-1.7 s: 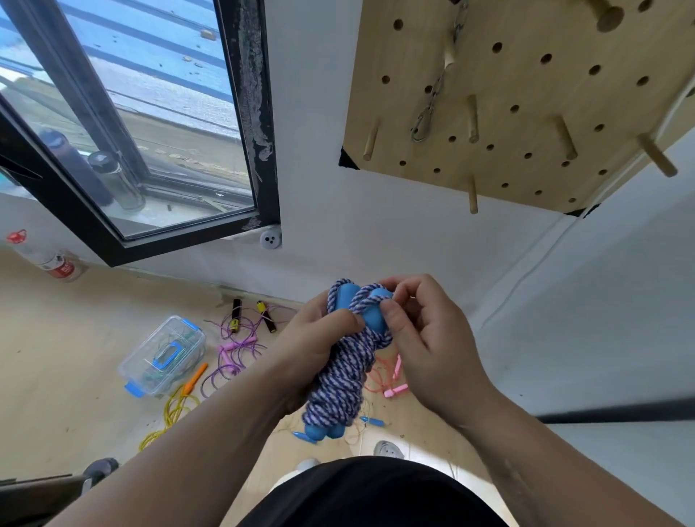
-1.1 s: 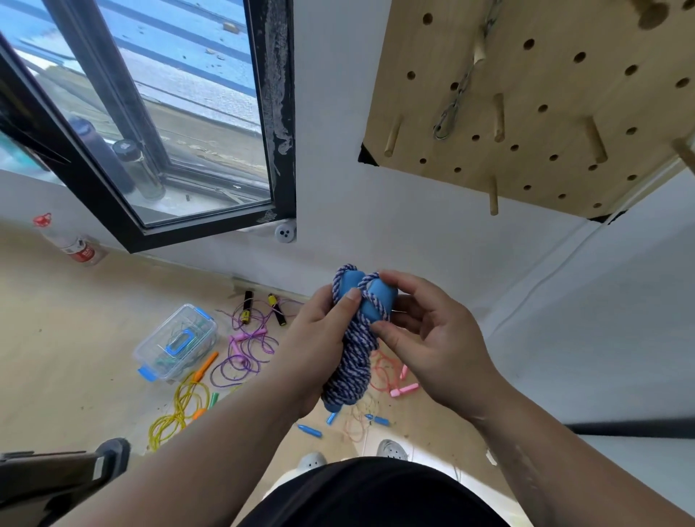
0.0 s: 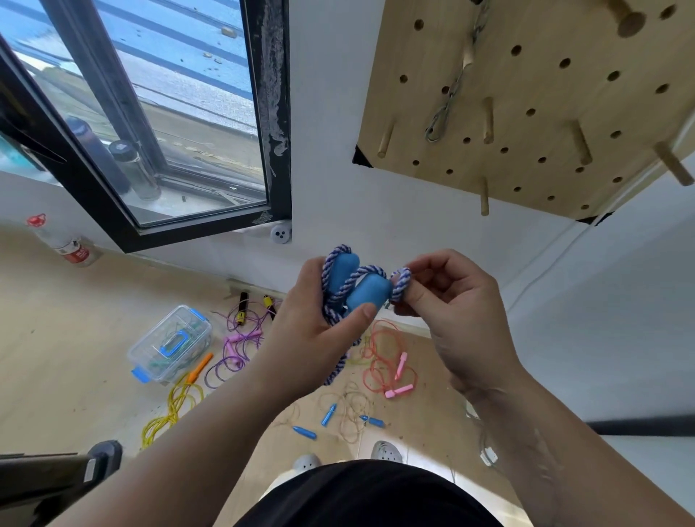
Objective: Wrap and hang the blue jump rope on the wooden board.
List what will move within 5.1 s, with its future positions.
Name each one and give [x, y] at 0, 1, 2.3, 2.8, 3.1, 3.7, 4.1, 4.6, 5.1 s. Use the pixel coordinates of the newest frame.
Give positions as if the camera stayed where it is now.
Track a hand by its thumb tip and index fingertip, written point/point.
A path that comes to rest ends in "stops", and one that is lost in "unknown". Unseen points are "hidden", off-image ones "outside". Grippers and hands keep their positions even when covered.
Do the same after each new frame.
blue and white braided jump rope: [350, 304] [349, 306] [355, 301] [351, 304] [363, 311] [357, 333] [350, 329] [341, 321] [379, 319]
left hand: [371, 305]/[351, 274] [373, 314]/[349, 273] [388, 301]/[356, 268] [383, 316]/[355, 267] [398, 330]/[367, 275] [362, 277]/[366, 289] [365, 269]/[366, 279] [338, 256]/[371, 289] [406, 315]/[385, 283]
right hand: [398, 279]/[402, 273] [394, 298]/[393, 288] [407, 274]/[425, 275] [396, 284]/[384, 278] [377, 304]/[381, 298] [360, 314]/[371, 301] [359, 312]/[363, 309] [372, 315]/[373, 285] [399, 304]/[403, 300]

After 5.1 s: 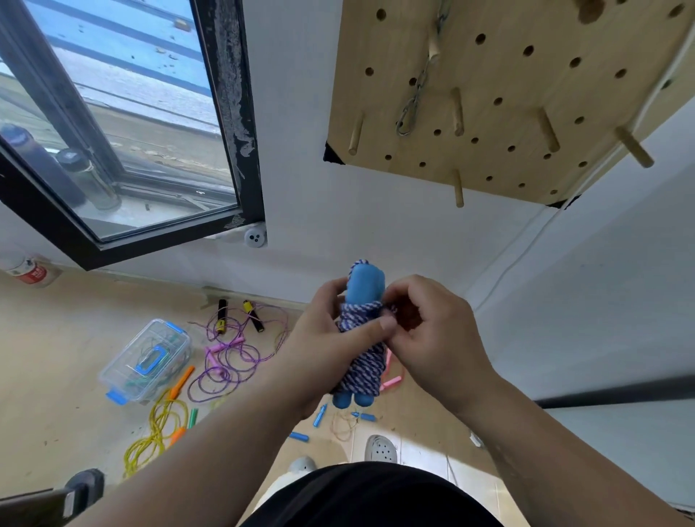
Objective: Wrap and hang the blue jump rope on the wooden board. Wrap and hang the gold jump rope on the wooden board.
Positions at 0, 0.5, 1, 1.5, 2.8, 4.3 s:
blue and white braided jump rope: [363, 328] [424, 311] [541, 241] [616, 142] outside outside
left hand: [390, 322]/[366, 288] [411, 312]/[418, 279] [476, 244]/[497, 220] [552, 134]/[559, 105] outside [475, 110]/[468, 48]
right hand: [382, 310]/[385, 306] [445, 279]/[444, 272] [526, 219]/[533, 219] [551, 123]/[567, 114] outside [554, 47]/[556, 56]

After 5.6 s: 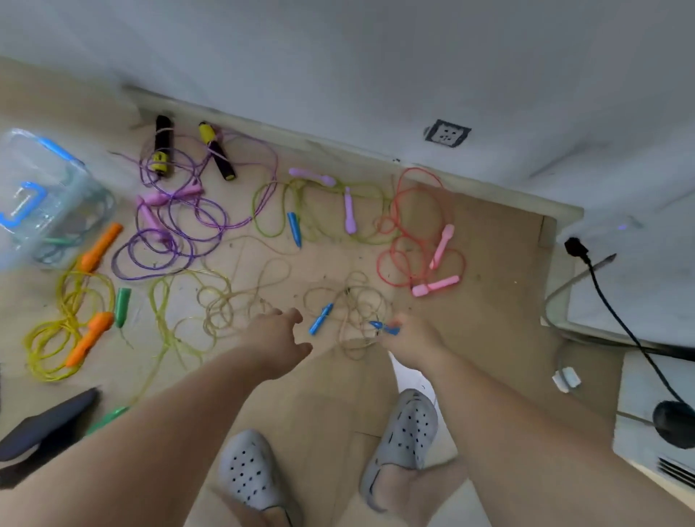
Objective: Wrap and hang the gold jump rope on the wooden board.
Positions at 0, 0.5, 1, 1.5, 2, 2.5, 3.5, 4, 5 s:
left hand: [312, 342]/[300, 316] [333, 334]/[333, 308] [329, 323]/[318, 327] [333, 382]/[321, 381] unknown
right hand: [375, 334]/[382, 336] [357, 325]/[370, 304] [355, 303]/[359, 300] [404, 311]/[411, 287] unknown

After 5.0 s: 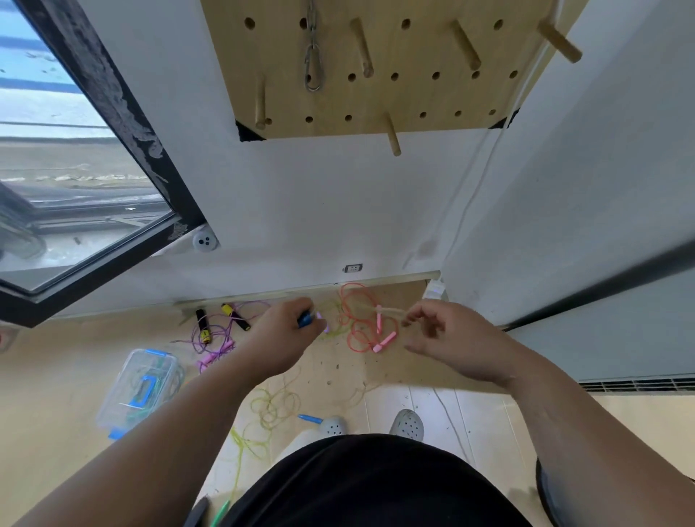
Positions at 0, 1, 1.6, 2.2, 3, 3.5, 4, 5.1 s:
gold jump rope with blue handles: [337, 316] [336, 305] [451, 299] [530, 308] [524, 306] [535, 297] [561, 354] [587, 326]
left hand: [320, 318]/[300, 329] [320, 242]/[335, 270] [456, 275]/[434, 272] [541, 318]/[514, 290] [539, 317]/[508, 315] [565, 309]/[531, 320] [572, 370]/[538, 358] [622, 347]/[600, 344]
right hand: [398, 338]/[400, 328] [363, 311]/[340, 295] [470, 292]/[456, 287] [548, 287]/[534, 290] [565, 296]/[541, 307] [560, 304]/[567, 327] [559, 326]/[566, 329] [576, 304]/[569, 315]

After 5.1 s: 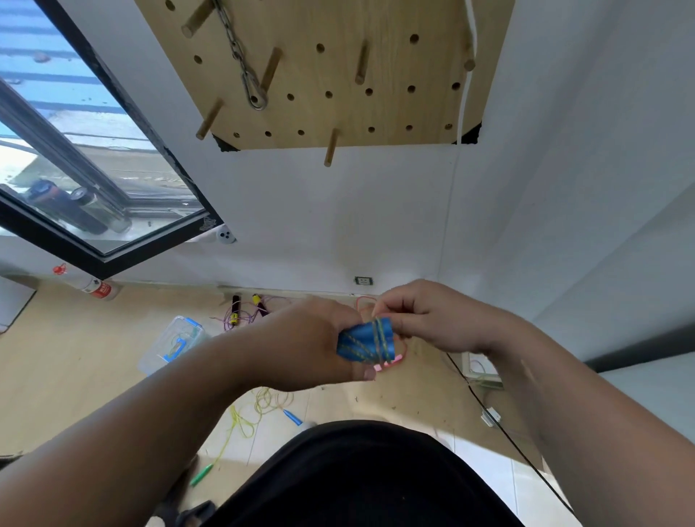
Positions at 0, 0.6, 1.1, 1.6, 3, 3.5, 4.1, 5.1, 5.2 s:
gold jump rope with blue handles: [366, 341] [337, 291] [343, 259] [339, 268] [367, 278] [358, 272] [379, 294] [372, 306] [378, 304]
left hand: [378, 369]/[351, 358] [346, 305]/[320, 305] [350, 271]/[329, 279] [345, 268]/[341, 276] [366, 277]/[361, 291] [364, 284]/[338, 282] [368, 298]/[358, 307] [369, 291]/[355, 301] [371, 289]/[359, 301]
right hand: [370, 319]/[379, 333] [358, 298]/[350, 302] [389, 291]/[371, 294] [384, 290]/[369, 305] [386, 289]/[385, 285] [385, 291]/[402, 302] [398, 300]/[399, 305] [387, 295]/[374, 290] [389, 296]/[378, 291]

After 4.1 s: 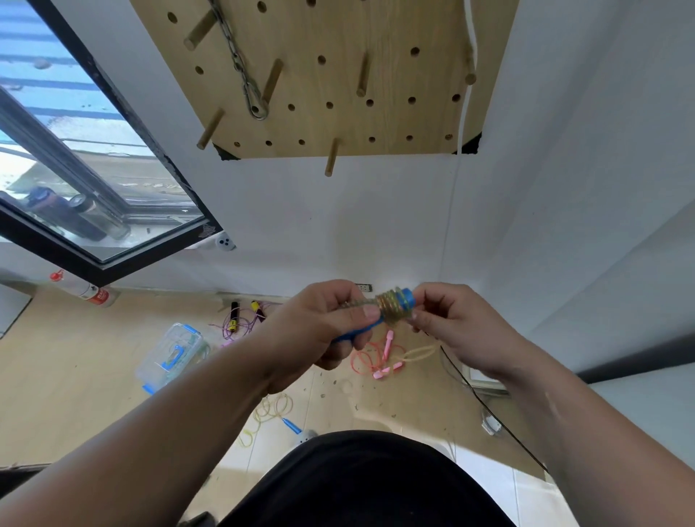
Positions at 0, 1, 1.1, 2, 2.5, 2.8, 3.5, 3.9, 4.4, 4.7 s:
gold jump rope with blue handles: [382, 309] [375, 320] [381, 319] [375, 293] [369, 358] [322, 320] [239, 268] [215, 281] [231, 306] [219, 307]
left hand: [372, 313]/[361, 323] [372, 305]/[358, 315] [373, 303]/[362, 315] [353, 279]/[341, 299] [361, 352]/[343, 361] [313, 307]/[301, 322] [227, 259]/[244, 270] [195, 263]/[191, 279] [227, 293]/[209, 303] [222, 286]/[221, 301]
right hand: [401, 315]/[402, 319] [390, 309]/[377, 305] [392, 310]/[381, 306] [394, 318]/[398, 319] [360, 318]/[363, 322] [325, 302]/[312, 310] [252, 289]/[240, 288] [232, 301]/[222, 305] [227, 284]/[227, 296] [219, 287]/[217, 297]

